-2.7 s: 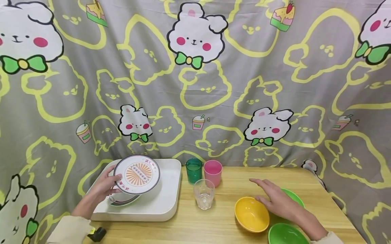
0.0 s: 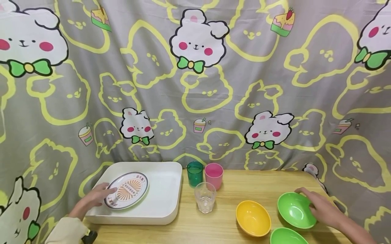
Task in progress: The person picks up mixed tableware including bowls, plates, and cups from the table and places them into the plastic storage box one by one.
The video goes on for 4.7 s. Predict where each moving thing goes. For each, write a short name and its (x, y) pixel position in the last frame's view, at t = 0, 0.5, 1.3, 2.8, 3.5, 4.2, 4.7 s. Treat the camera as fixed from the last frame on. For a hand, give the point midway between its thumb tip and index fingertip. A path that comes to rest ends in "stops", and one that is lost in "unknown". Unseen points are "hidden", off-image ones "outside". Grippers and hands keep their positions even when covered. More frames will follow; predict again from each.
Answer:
green plastic bowl: (297, 210) (302, 205) (304, 186) (284, 172) (267, 170) (254, 169) (243, 172)
left hand: (110, 189) (115, 179) (126, 167) (154, 157) (169, 159) (183, 160) (191, 162)
right hand: (305, 202) (312, 195) (321, 180) (301, 170) (283, 170) (268, 169) (257, 172)

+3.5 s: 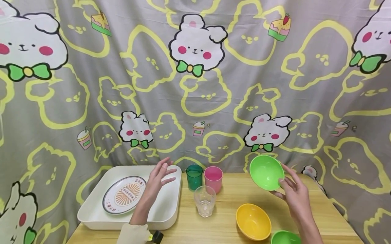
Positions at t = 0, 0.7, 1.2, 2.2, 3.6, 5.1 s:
green plastic bowl: (267, 172) (253, 172) (243, 174) (220, 183) (194, 176) (167, 181)
left hand: (168, 162) (182, 163) (190, 165) (208, 177) (183, 172) (157, 180)
right hand: (283, 172) (268, 172) (256, 174) (234, 182) (244, 195) (287, 240)

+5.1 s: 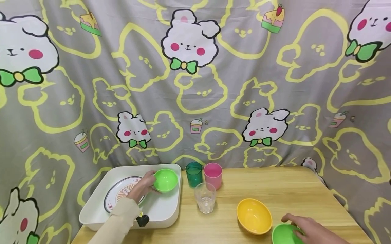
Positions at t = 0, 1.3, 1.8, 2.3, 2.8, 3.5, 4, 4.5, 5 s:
green plastic bowl: (288, 237) hidden (300, 217) (287, 199) (274, 185) (257, 174) (248, 172) (239, 171) (225, 177)
left hand: (157, 179) (151, 173) (154, 168) (162, 165) (173, 162) (188, 161) (198, 163) (201, 166) (210, 170)

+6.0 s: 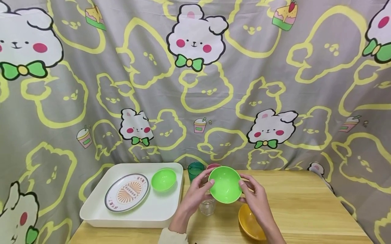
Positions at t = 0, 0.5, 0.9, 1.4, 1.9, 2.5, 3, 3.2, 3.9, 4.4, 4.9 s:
green plastic bowl: (225, 185) (219, 182) (195, 173) (174, 171) (167, 171) (165, 175) (165, 177) stops
yellow plastic bowl: (251, 222) (251, 222) (251, 222) (251, 222) (251, 222) (259, 221) (257, 224) (257, 223) (259, 220) (263, 203) (264, 189)
left hand: (216, 175) (208, 173) (185, 166) (164, 164) (158, 166) (155, 170) (154, 175) (154, 176) (155, 171) (160, 165) (172, 163)
right hand: (239, 179) (239, 179) (244, 184) (249, 191) (252, 200) (258, 210) (263, 213) (263, 214) (266, 209) (274, 196) (277, 187)

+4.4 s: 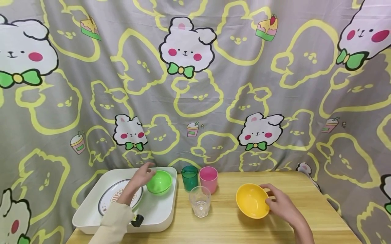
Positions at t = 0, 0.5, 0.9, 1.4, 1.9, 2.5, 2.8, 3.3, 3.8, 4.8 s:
yellow plastic bowl: (253, 201) (253, 188) (250, 181) (246, 176) (238, 174) (229, 176) (226, 178) (220, 182) (216, 183) (179, 172)
left hand: (154, 169) (165, 166) (176, 164) (186, 167) (195, 169) (206, 174) (209, 175) (208, 178) (205, 177) (167, 169)
right hand: (264, 195) (266, 186) (266, 180) (262, 176) (253, 175) (243, 176) (240, 176) (234, 179) (230, 179) (214, 187)

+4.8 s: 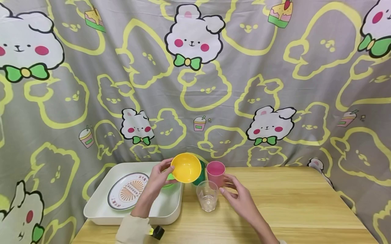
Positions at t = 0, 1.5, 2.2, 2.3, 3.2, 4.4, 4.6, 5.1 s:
yellow plastic bowl: (186, 167) (165, 172) stops
clear drinking cup: (207, 196) (208, 195) (207, 197) (207, 197) (223, 192) (236, 180) (235, 179) (231, 179)
left hand: (174, 164) (155, 168) (155, 171) (154, 170) (171, 157) (196, 161) (203, 163) (216, 171)
right hand: (222, 183) (209, 195) (208, 196) (208, 197) (226, 189) (241, 178) stops

